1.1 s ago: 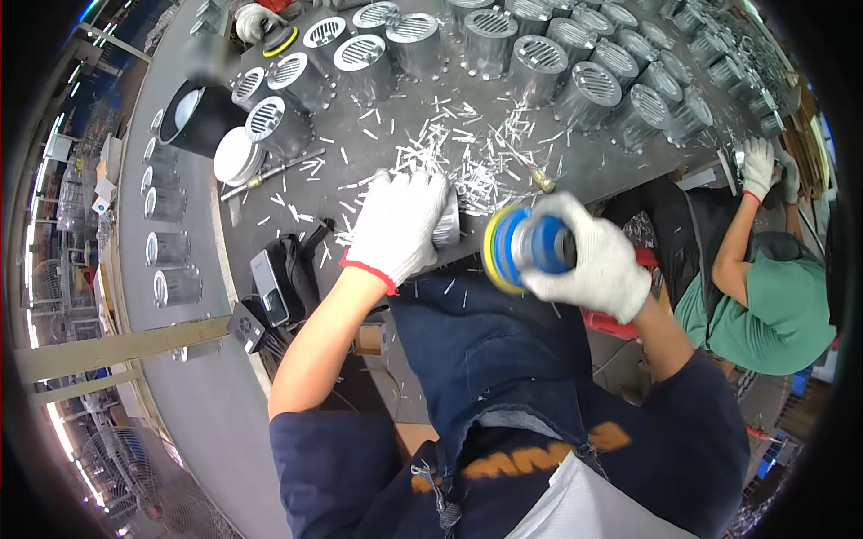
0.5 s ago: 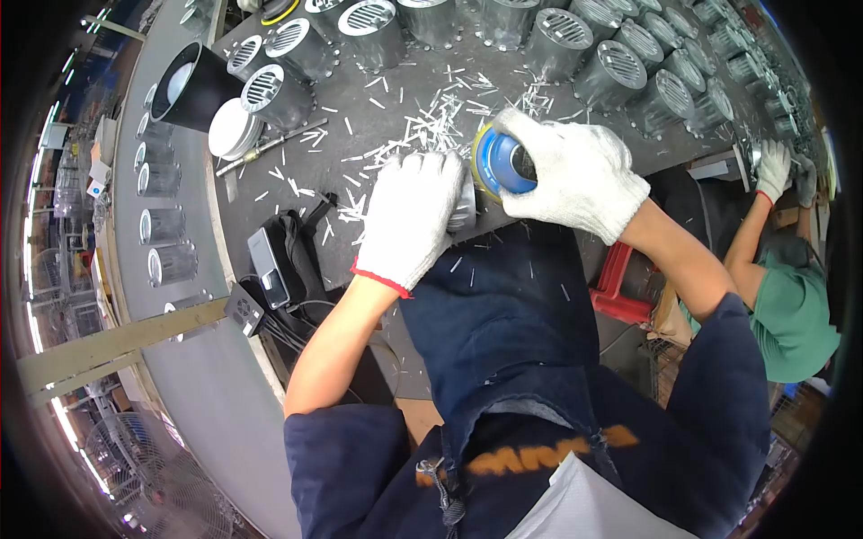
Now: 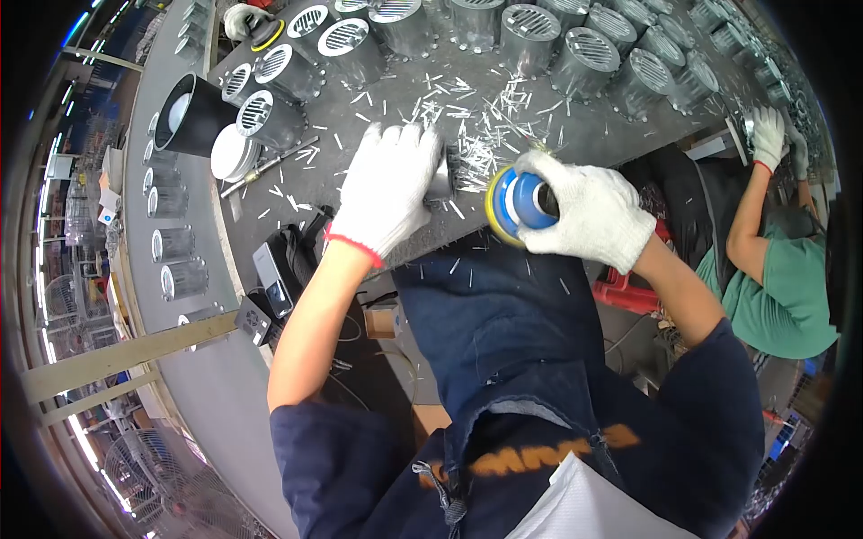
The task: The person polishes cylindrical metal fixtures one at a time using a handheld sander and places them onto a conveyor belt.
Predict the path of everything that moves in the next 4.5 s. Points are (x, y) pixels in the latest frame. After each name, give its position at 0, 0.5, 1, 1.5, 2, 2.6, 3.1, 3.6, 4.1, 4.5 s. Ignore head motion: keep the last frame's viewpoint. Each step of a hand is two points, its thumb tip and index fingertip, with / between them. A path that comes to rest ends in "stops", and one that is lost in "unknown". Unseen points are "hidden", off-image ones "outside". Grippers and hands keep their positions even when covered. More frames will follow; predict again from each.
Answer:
blue and yellow handheld sander: (520, 203) (519, 193) (483, 207) (476, 190) (474, 146) (577, 170) (584, 185) (585, 193) (587, 207) (566, 207)
slotted cylindrical metal fixture: (437, 175) (442, 195) (439, 195) (440, 192) (438, 194) (428, 183) (396, 235) (440, 211) (444, 201) (447, 157)
left hand: (427, 195)/(431, 138) (429, 225)/(440, 165) (433, 217)/(435, 160) (447, 214)/(436, 156) (428, 218)/(437, 156) (418, 223)/(415, 148) (350, 231)/(385, 189) (451, 257)/(439, 174) (430, 222)/(446, 157) (419, 184)/(438, 118)
right hand: (527, 238)/(521, 171) (526, 225)/(525, 158) (497, 236)/(482, 182) (483, 214)/(468, 160) (480, 169)/(464, 116) (570, 194)/(585, 137) (579, 211)/(597, 148) (580, 221)/(596, 159) (580, 231)/(597, 171) (562, 235)/(576, 170)

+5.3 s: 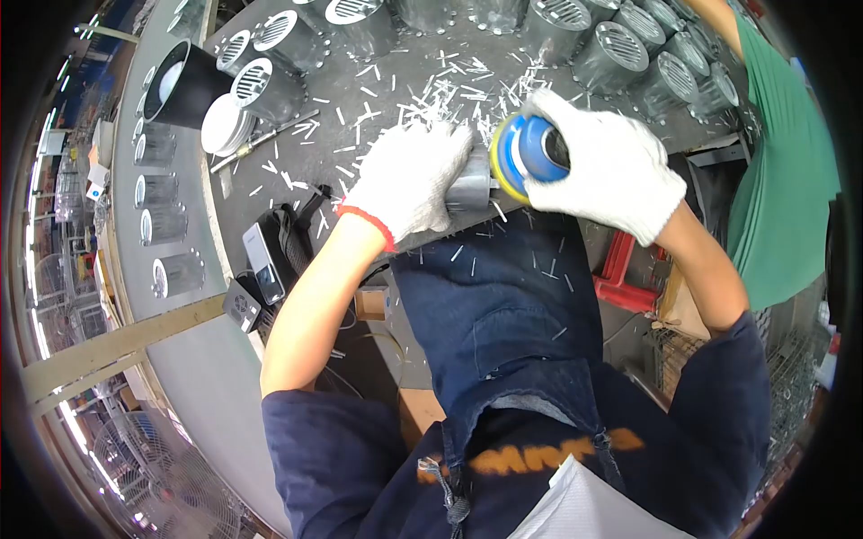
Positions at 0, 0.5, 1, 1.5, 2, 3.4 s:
blue and yellow handheld sander: (530, 154) (544, 224) (522, 208) (502, 225) (602, 238) (516, 206)
slotted cylindrical metal fixture: (464, 182) (467, 175) (467, 197) (464, 199) (465, 159) (439, 191)
left hand: (438, 206)/(452, 150) (448, 199)/(458, 141) (456, 210)/(460, 157) (460, 206)/(459, 157) (459, 172)/(466, 111) (446, 252)/(464, 154)
right hand: (540, 185)/(530, 110) (554, 259)/(543, 184) (527, 237)/(522, 167) (519, 251)/(498, 200) (597, 264)/(615, 206) (527, 241)/(511, 164)

